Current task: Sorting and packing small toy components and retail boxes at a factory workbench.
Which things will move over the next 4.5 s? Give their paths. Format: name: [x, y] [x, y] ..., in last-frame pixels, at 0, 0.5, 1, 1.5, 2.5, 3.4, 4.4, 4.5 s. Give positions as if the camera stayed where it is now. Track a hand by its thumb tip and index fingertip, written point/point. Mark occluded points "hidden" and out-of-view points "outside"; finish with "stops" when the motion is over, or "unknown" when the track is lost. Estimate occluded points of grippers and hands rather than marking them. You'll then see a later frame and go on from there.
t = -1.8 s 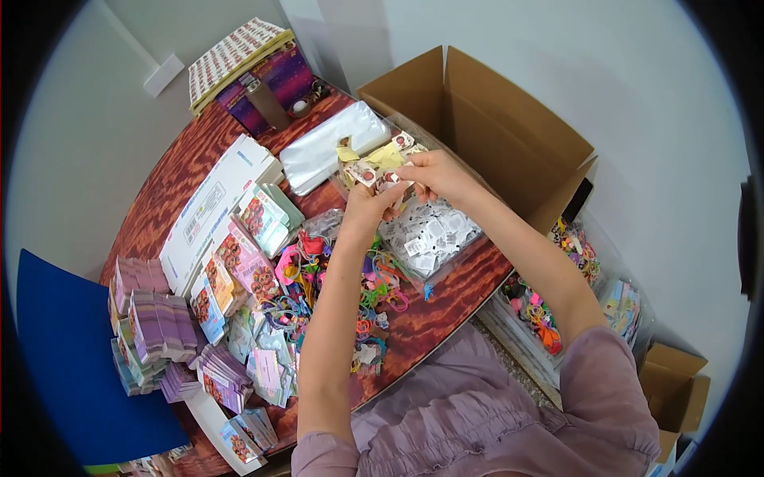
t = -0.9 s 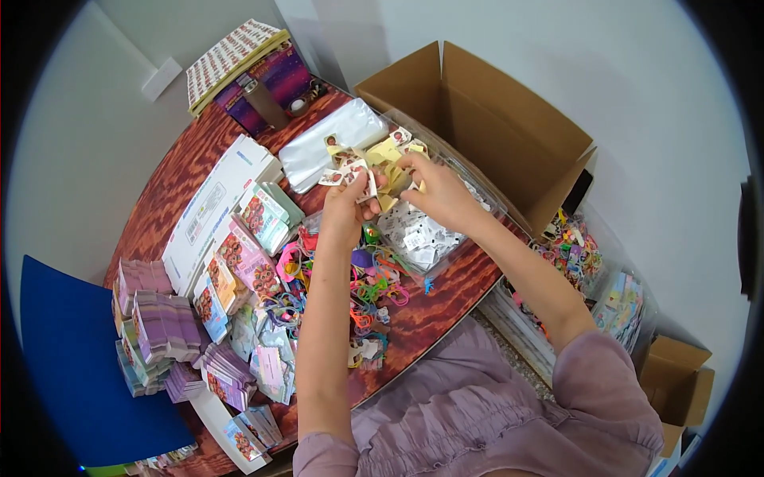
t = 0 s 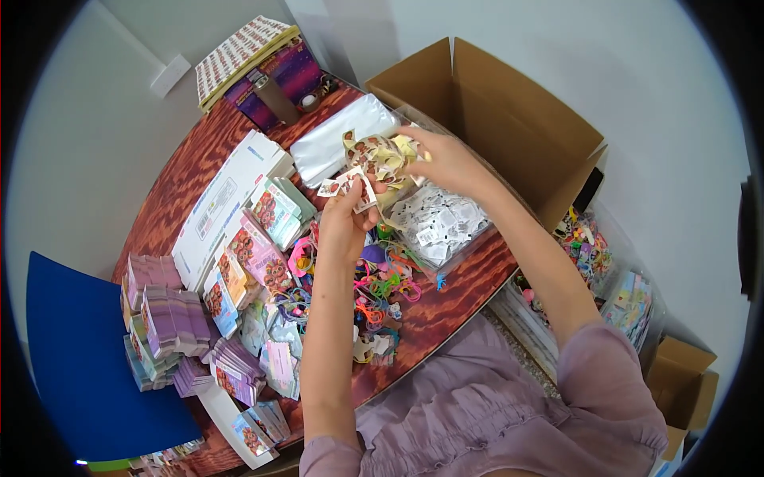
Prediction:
yellow-backed cartoon sticker strip: [349, 186] [377, 199] [392, 200] [387, 208] [398, 213] [381, 210] [379, 211] [387, 213]
torn-off cartoon sticker pieces: [424, 157] [446, 240] [422, 233] [453, 211] [444, 191] [454, 208] [445, 215] [438, 207]
left hand: [355, 176]/[371, 178] [372, 186]/[395, 177] [396, 185]/[412, 176] [394, 200]/[410, 206] [406, 212]/[416, 204] [383, 210]/[397, 205] [375, 209]/[391, 202] [385, 211]/[400, 203]
right hand: [408, 177]/[398, 137] [432, 245]/[417, 195] [410, 217]/[404, 215] [442, 201]/[438, 206] [452, 168]/[459, 177] [442, 189]/[440, 197] [432, 207]/[423, 195] [428, 198]/[421, 184]

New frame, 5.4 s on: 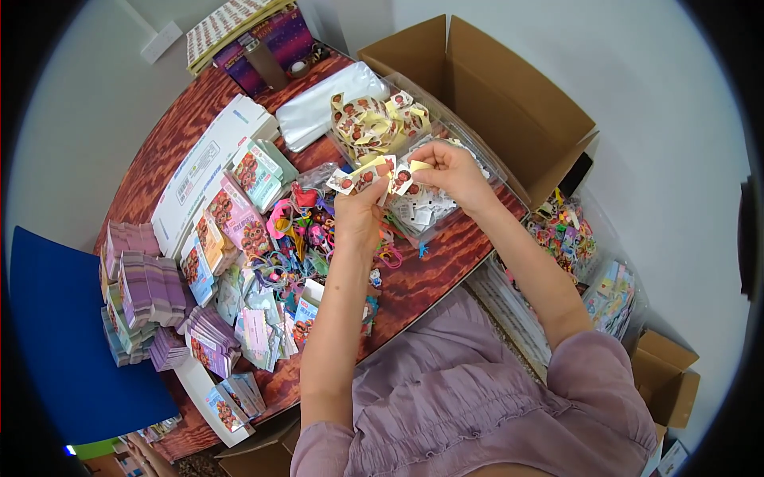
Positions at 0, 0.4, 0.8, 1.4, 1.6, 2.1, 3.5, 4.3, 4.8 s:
yellow-backed cartoon sticker strip: [365, 175] [363, 178] [369, 178] [399, 176] [407, 175] [379, 162] [404, 188] [410, 191] [381, 188]
torn-off cartoon sticker pieces: [413, 174] [426, 173] [433, 177] [441, 182] [437, 185] [432, 186] stops
left hand: [385, 177]/[381, 164] [385, 180]/[381, 166] [381, 174]/[384, 159] [399, 176]/[399, 165] [407, 178]/[406, 166] [380, 164]/[379, 160] [393, 174]/[385, 154] [400, 173]/[399, 164] [363, 232]/[365, 213]
right hand: [413, 177]/[408, 163] [421, 180]/[417, 170] [404, 187]/[396, 174] [445, 176]/[444, 175] [449, 178]/[442, 172] [428, 184]/[436, 189] [456, 182]/[463, 175] [435, 165]/[431, 161] [460, 167]/[457, 160]

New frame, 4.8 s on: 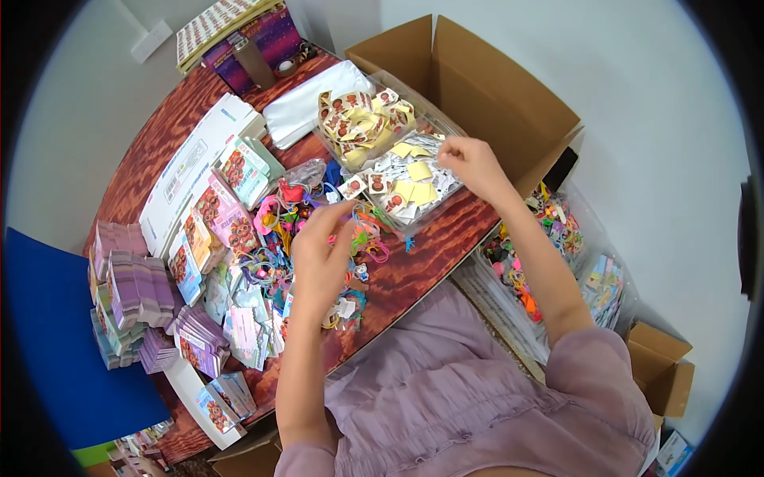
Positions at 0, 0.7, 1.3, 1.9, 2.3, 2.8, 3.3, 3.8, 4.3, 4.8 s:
blue cartoon retail box: [288, 312] [288, 312] [305, 306] [305, 322] [307, 318] [296, 331] [294, 329] [278, 331] [295, 329] [315, 347]
small white packet: hidden [451, 150] [437, 151] [426, 136] [382, 190] [300, 305] hidden hidden hidden hidden
left hand: [348, 226]/[350, 208] [290, 349]/[271, 337] [327, 332]/[282, 310] [320, 340]/[286, 316] [320, 340]/[285, 316] [316, 342]/[278, 322] [319, 333]/[276, 319] [319, 323]/[267, 321] [325, 333]/[285, 316] [328, 344]/[300, 319]
right hand: [445, 162]/[441, 155] [450, 142]/[444, 136] [430, 151]/[430, 150] [427, 141]/[425, 136] [377, 180]/[379, 185] [304, 306]/[312, 300] [294, 304]/[280, 292] [306, 314]/[292, 309] [322, 304]/[308, 285] [327, 311]/[316, 306]

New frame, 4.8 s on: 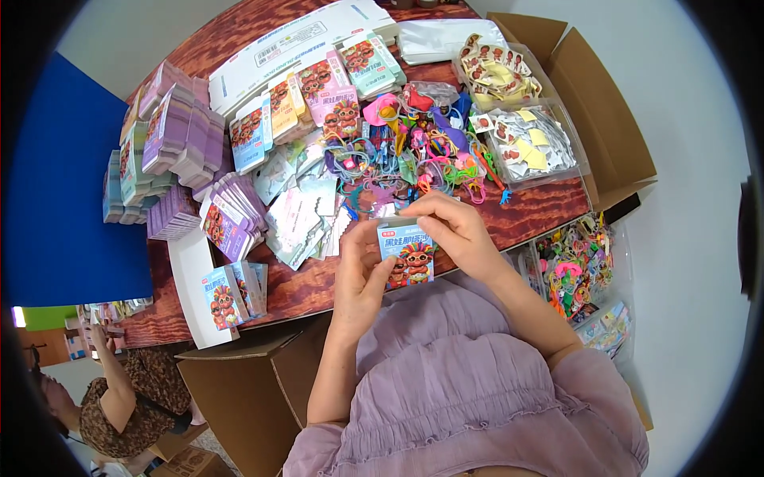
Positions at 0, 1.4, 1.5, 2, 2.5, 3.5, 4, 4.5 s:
blue cartoon retail box: [406, 254] [397, 282] [400, 282] [395, 270] [329, 277] [253, 301] [183, 242] [190, 240]
bunch of blue retail boxes: [232, 295] [232, 295] [232, 295] [232, 295] [232, 295] [229, 302] [158, 266] [164, 251]
left hand: [396, 263]/[379, 224] [380, 279]/[369, 244] [383, 279]/[370, 242] [380, 268]/[366, 233] [265, 295]/[229, 272] [241, 307]/[214, 279] [176, 256]/[146, 271] [187, 246]/[150, 261]
right hand: [421, 224]/[409, 216] [386, 251]/[384, 251] [390, 251]/[386, 251] [402, 253]/[390, 245] [322, 280]/[307, 257] [243, 306]/[232, 292] [192, 238]/[178, 235] [199, 230]/[181, 224]

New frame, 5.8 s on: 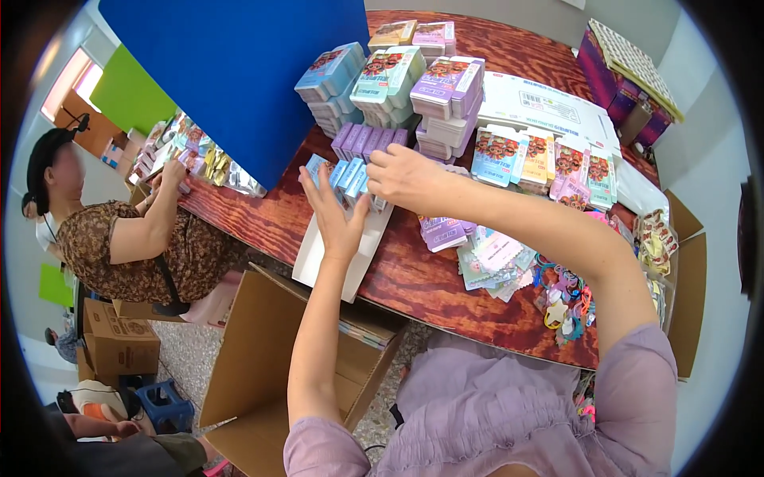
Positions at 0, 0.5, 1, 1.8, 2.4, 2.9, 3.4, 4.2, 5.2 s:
blue cartoon retail box: [378, 194] [375, 185] [383, 185] [381, 178] stops
orange cartoon retail box: [536, 159] [536, 159] [536, 159] [536, 159] [536, 159] [536, 159] [536, 159] [530, 153] [521, 204]
left hand: [367, 197]/[320, 165] [311, 168]/[301, 168] [320, 171]/[321, 178] [385, 188]/[355, 156] [372, 193]/[369, 160] [314, 160]/[287, 159] [338, 164]/[305, 158] [507, 178]/[486, 153] [501, 166]/[531, 180]
right hand: [392, 193]/[384, 188] [388, 238]/[369, 225] [383, 296]/[366, 284] [367, 296]/[358, 286] [368, 294]/[358, 284] [360, 227]/[376, 197] [365, 255]/[358, 237] [527, 188]/[535, 162] [532, 237]/[539, 225]

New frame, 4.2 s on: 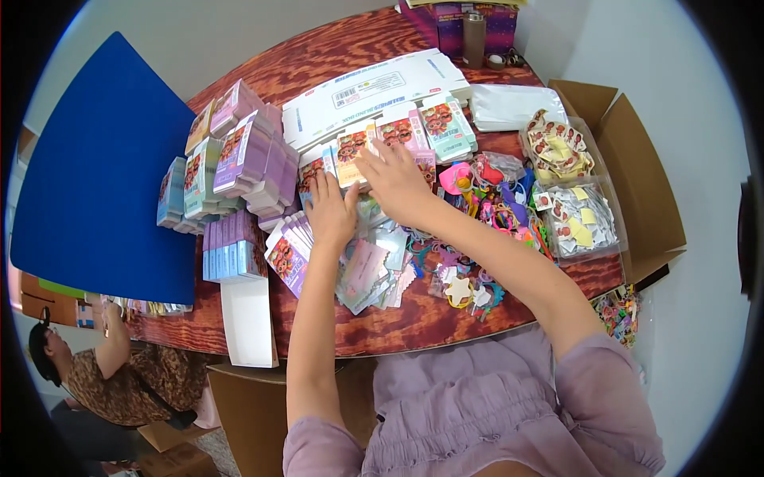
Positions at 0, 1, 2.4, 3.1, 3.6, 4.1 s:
orange cartoon retail box: [355, 154] [347, 221] [430, 352] [440, 354] [433, 306] [363, 307]
left hand: [354, 187]/[328, 174] [312, 198]/[360, 183] [424, 355]/[406, 321] [431, 354]/[403, 310] [420, 332]/[396, 289] [384, 321]/[350, 297]
right hand: [372, 187]/[363, 159] [373, 245]/[370, 231] [436, 322]/[429, 294] [446, 326]/[440, 319] [448, 289]/[437, 277] [361, 255]/[367, 234]

